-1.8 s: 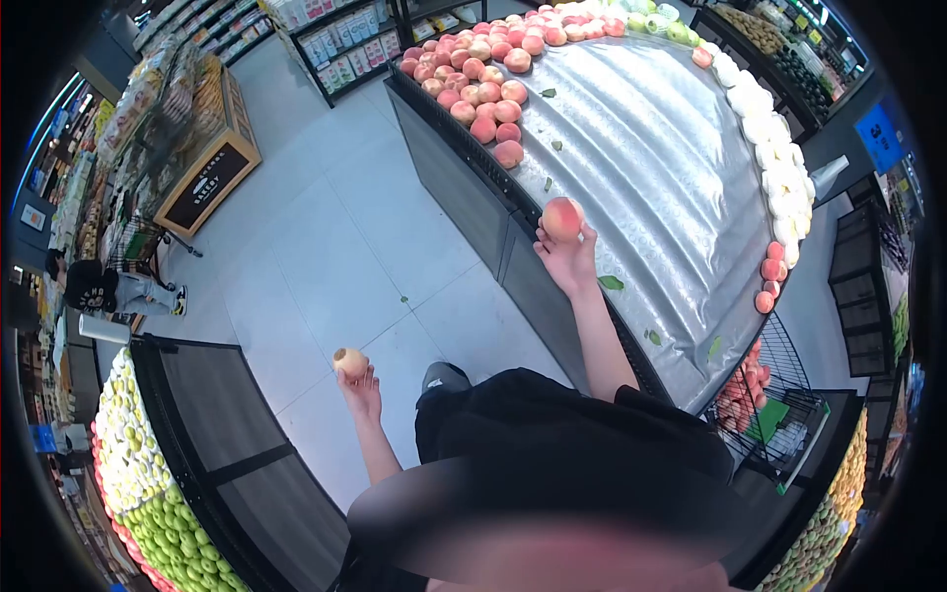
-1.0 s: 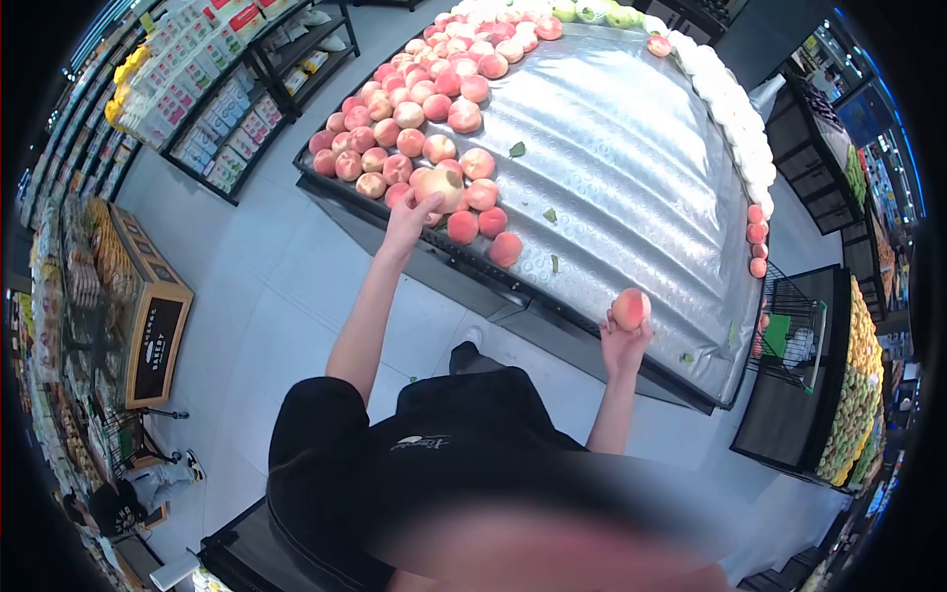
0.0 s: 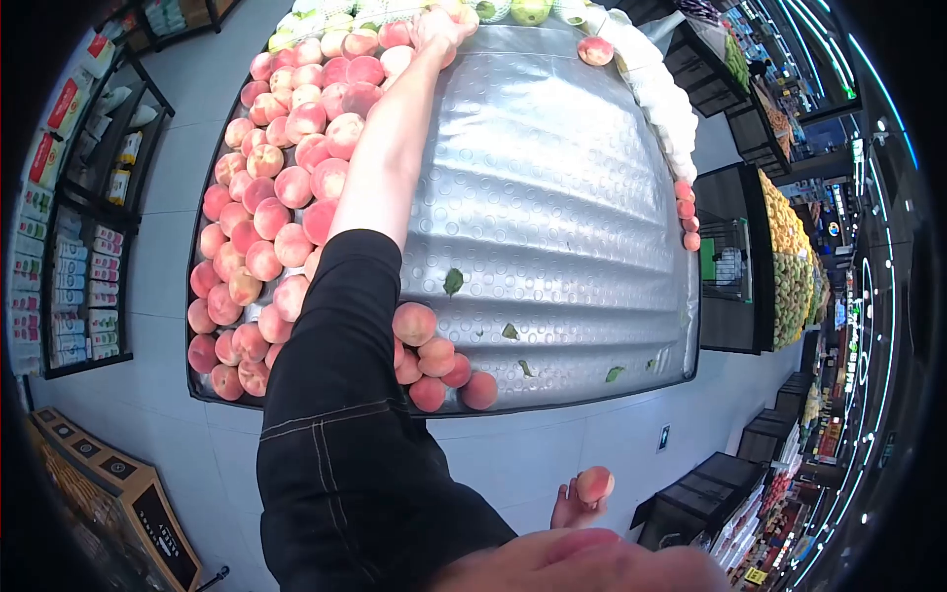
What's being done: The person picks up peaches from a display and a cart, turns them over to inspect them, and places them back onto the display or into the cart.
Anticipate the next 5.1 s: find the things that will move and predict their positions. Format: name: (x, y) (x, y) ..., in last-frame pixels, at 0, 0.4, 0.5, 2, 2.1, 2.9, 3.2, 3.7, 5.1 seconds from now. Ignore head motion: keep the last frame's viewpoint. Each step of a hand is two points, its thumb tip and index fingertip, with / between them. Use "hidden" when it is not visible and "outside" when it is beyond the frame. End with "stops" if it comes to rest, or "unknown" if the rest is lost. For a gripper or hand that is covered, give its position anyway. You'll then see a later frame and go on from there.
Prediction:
pale peach with a brown spot: (448, 27) (438, 51) (438, 51) hidden hidden hidden hidden hidden hidden
red and cream peach: (595, 484) (586, 485) (590, 482) (740, 445) (741, 434) (732, 373) (741, 329) (738, 288) (796, 274)
pink peach: (691, 241) (691, 241) (691, 241) (691, 241) (691, 241) (691, 241) (691, 241) (706, 243) (790, 292)
left hand: (464, 21)/(435, 10) (430, 70)/(425, 63) (440, 123)/(441, 109) (709, 402)/(707, 398) (715, 395)/(714, 391) (719, 309)/(714, 301) (699, 254)/(697, 241) (721, 251)/(710, 243) (793, 294)/(802, 297)
right hand: (605, 496)/(595, 476) (597, 496)/(588, 478) (600, 493)/(590, 476) (744, 457)/(741, 434) (743, 442)/(740, 426) (736, 374)/(728, 370) (747, 329)/(736, 328) (746, 286)/(734, 283) (794, 282)/(798, 263)

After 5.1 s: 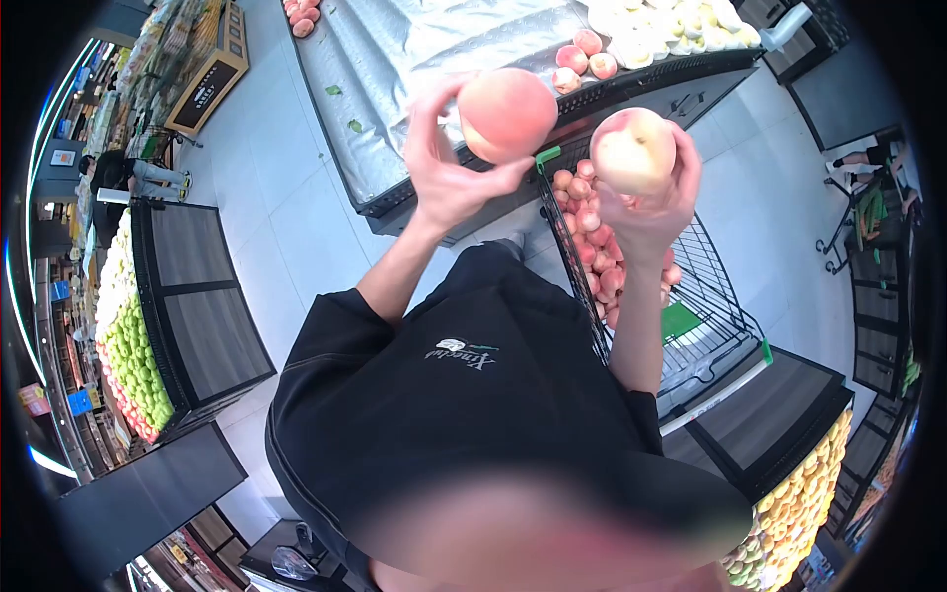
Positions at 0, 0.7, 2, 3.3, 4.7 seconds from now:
red and cream peach: (633, 151) (599, 45) hidden hidden hidden
pink peach: (506, 114) (518, 24) hidden hidden hidden
dark red and yellow peach: (565, 80) (565, 80) (565, 77) (595, 82) (334, 128)
large pink peach: (571, 59) (571, 59) (571, 59) (574, 60) (268, 181)
left hand: (526, 156)/(465, 79) (498, 15)/(520, 15) (558, 49)/(554, 47) (568, 66)/(569, 43) (235, 211)/(258, 167)
right hand: (604, 174)/(669, 124) (630, 48)/(587, 40) (574, 74)/(594, 71) (601, 73)/(595, 76) (305, 157)/(320, 98)

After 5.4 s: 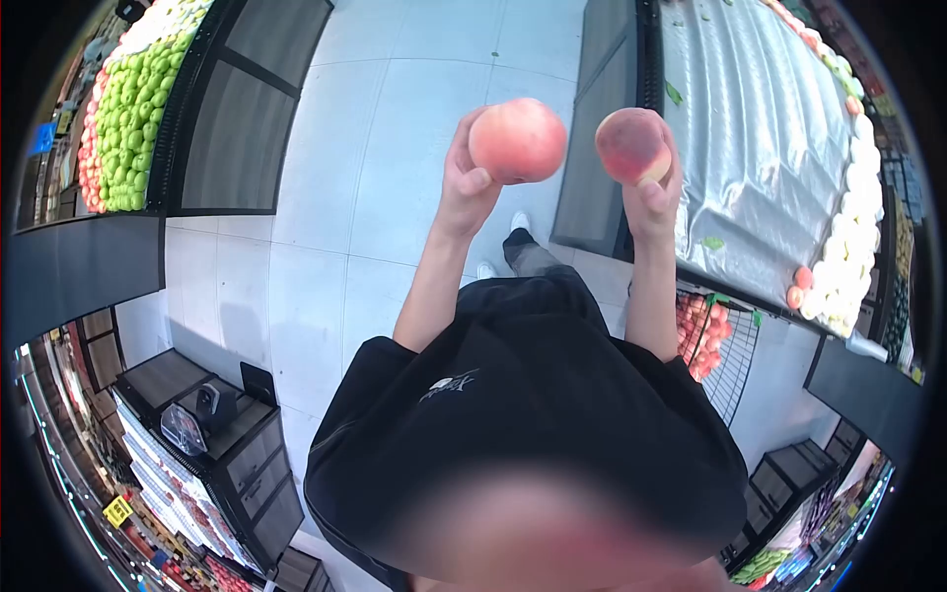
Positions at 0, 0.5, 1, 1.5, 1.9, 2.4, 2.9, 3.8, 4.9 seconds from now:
dark red and yellow peach: (632, 145) (663, 32) outside outside outside outside outside (749, 8) outside
large pink peach: (516, 141) (574, 2) outside outside outside outside outside outside outside
left hand: (488, 173)/(492, 106) outside outside outside outside outside outside outside outside
right hand: (644, 182)/(636, 110) (662, 39)/(677, 11) outside outside outside outside outside outside/(756, 15) outside

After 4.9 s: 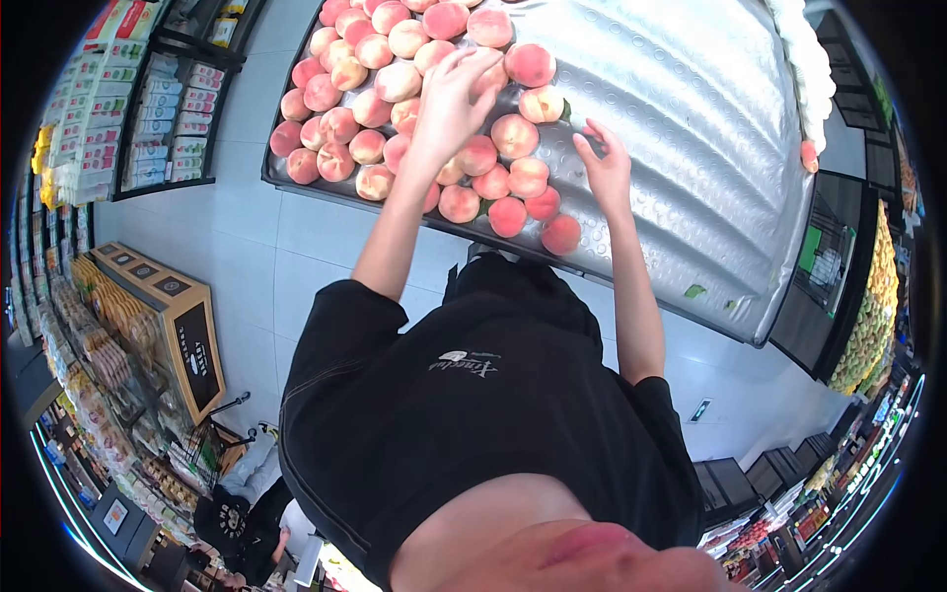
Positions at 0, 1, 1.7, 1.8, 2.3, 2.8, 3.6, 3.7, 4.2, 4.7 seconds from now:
pink and yellow peach: (808, 151) (808, 151) (808, 151) (808, 151) (808, 151) (808, 151) (819, 156) (839, 172) (878, 233) (875, 234)
left hand: (496, 90)/(502, 55) (724, 366)/(723, 361) (790, 348)/(793, 345) (793, 343)/(795, 340) (828, 320)/(826, 317) (829, 265)/(822, 262) (825, 165)/(817, 150) (847, 183)/(835, 166) (883, 248)/(876, 221) (869, 241)/(875, 220)
right hand: (577, 140)/(589, 122) (687, 410)/(692, 404) (752, 396)/(751, 391) (747, 395)/(746, 390) (728, 397)/(726, 397) (797, 319)/(794, 316) (836, 237)/(833, 232) (836, 229)/(833, 224) (867, 231)/(863, 225) (877, 243)/(878, 225)

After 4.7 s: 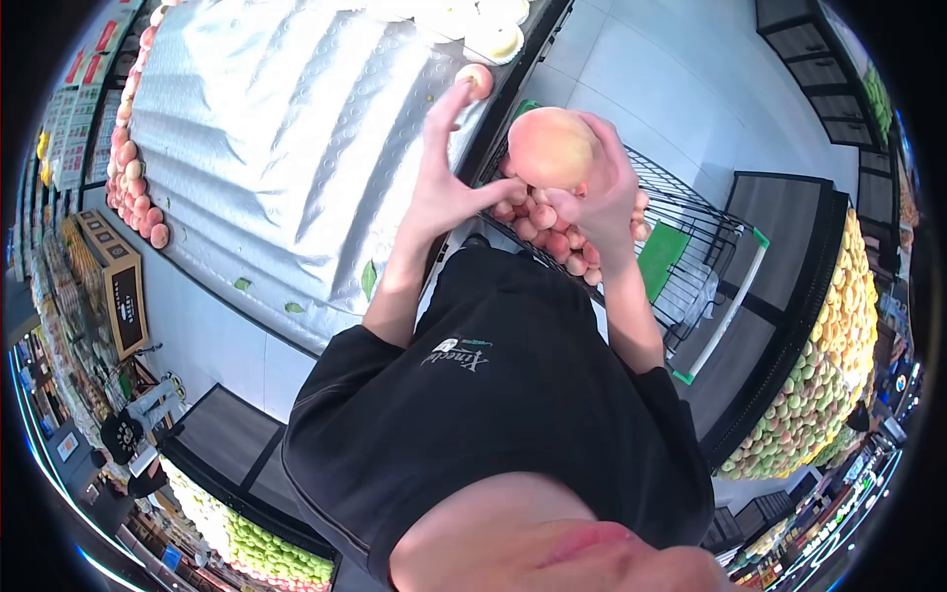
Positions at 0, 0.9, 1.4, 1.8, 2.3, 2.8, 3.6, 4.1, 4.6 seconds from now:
pink peach with a brown patch: (473, 81) (474, 82) (474, 82) (447, 126) (413, 405) (304, 494) (176, 321) (130, 265) (109, 105)
left hand: (519, 175)/(474, 91) (467, 94)/(463, 64) (477, 100)/(470, 65) (452, 144)/(430, 123) (440, 432)/(392, 376) (317, 503)/(288, 498) (298, 427)/(301, 428) (252, 389)/(251, 387) (166, 332)/(165, 328)
right hand: (550, 170)/(572, 112) (577, 222)/(574, 227) (599, 252)/(594, 252) (602, 247)/(594, 241) (481, 299)/(465, 292) (301, 484)/(300, 469) (178, 320)/(185, 308) (130, 260)/(145, 249) (116, 104)/(128, 80)

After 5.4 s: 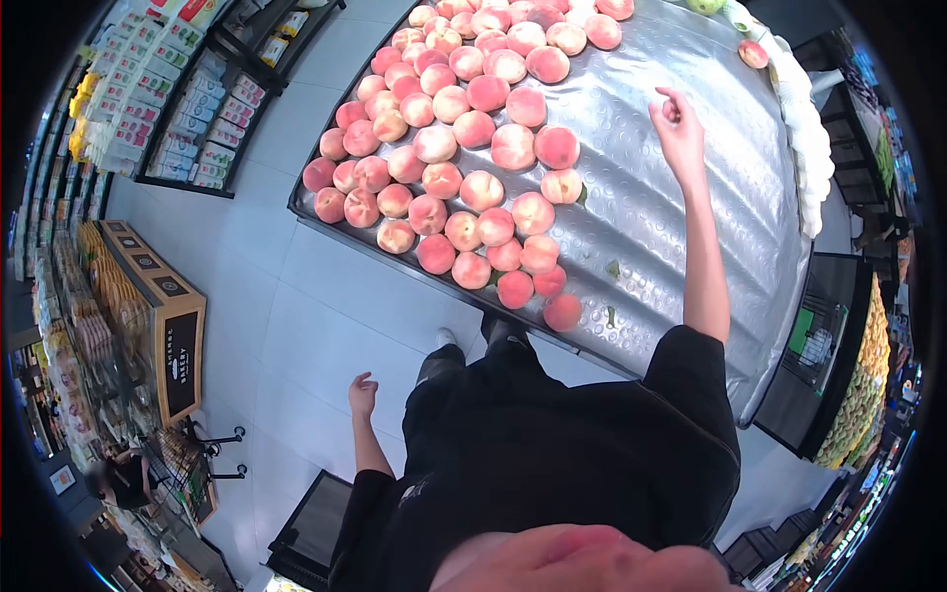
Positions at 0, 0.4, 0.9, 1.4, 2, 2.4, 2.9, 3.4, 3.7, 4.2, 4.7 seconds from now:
left hand: (374, 382)/(369, 374) (398, 335)/(396, 334) (570, 482)/(592, 471) (691, 533)/(701, 521) (699, 472)/(702, 469) (732, 459)/(732, 455) (615, 447)/(610, 441) (643, 460)/(635, 465) (668, 441)/(666, 436) (674, 439)/(672, 436) (711, 420)/(706, 419)
right hand: (653, 108)/(659, 92) (598, 372)/(600, 363) (604, 439)/(584, 420) (682, 502)/(685, 480) (700, 490)/(697, 482) (699, 471)/(695, 465) (708, 446)/(706, 438) (723, 452)/(720, 450) (733, 459)/(731, 460) (772, 427)/(771, 423) (807, 355)/(805, 350)

